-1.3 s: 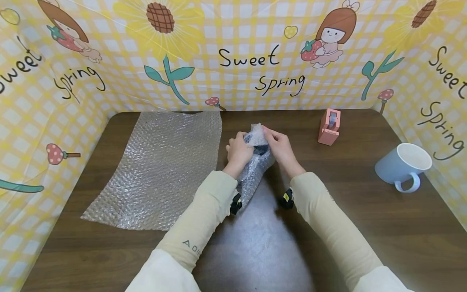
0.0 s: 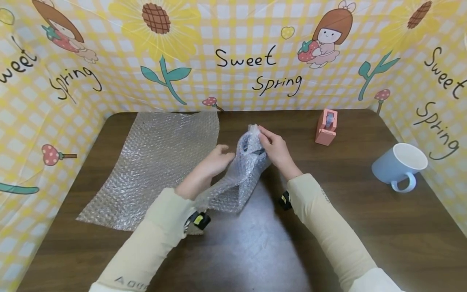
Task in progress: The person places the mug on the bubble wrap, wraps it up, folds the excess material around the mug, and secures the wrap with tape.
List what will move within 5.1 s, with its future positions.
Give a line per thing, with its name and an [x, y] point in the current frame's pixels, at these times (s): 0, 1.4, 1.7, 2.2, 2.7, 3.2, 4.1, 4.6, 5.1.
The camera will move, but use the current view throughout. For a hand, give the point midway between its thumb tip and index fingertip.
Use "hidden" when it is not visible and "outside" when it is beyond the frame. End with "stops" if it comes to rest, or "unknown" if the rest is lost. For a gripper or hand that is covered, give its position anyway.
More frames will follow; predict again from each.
left hand: [223, 151] [207, 159] [215, 162] [224, 152] [235, 148] [240, 147] [242, 143] stops

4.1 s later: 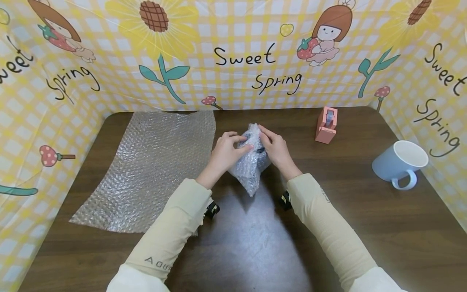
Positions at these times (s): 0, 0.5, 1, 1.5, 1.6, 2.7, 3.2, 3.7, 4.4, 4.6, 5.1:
right hand: [251, 129] [251, 129] [251, 130] [251, 129] [251, 129] [263, 122] unknown

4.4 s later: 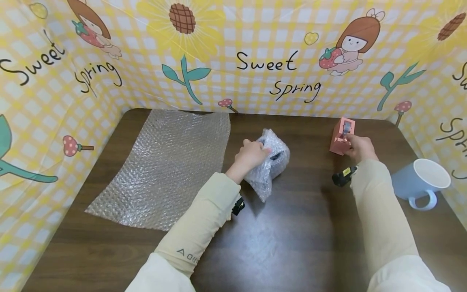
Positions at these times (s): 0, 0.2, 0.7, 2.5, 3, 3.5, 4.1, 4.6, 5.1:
pink tape dispenser: [342, 136] [342, 136] [341, 136] hidden [330, 136] stops

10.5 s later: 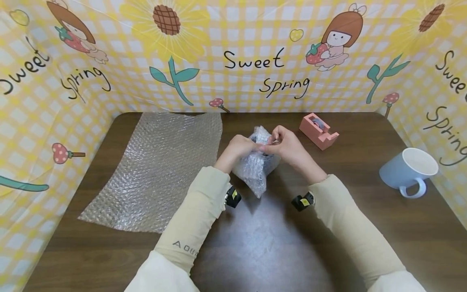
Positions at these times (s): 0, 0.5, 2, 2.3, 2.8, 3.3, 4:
right hand: [261, 145] [252, 148] [248, 149] [248, 148] [251, 148] stops

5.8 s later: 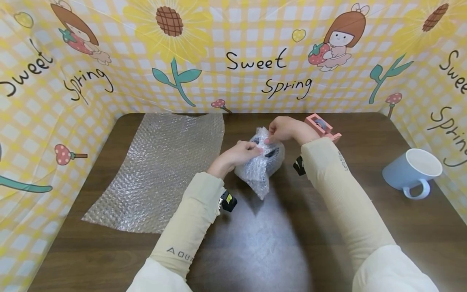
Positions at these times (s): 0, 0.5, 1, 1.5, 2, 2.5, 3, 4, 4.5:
left hand: [251, 153] [252, 153] [254, 152] [255, 150] [256, 143] [259, 143] [257, 147] [252, 146] [245, 146]
right hand: [262, 140] [262, 135] [271, 135] [265, 132] [263, 135] stops

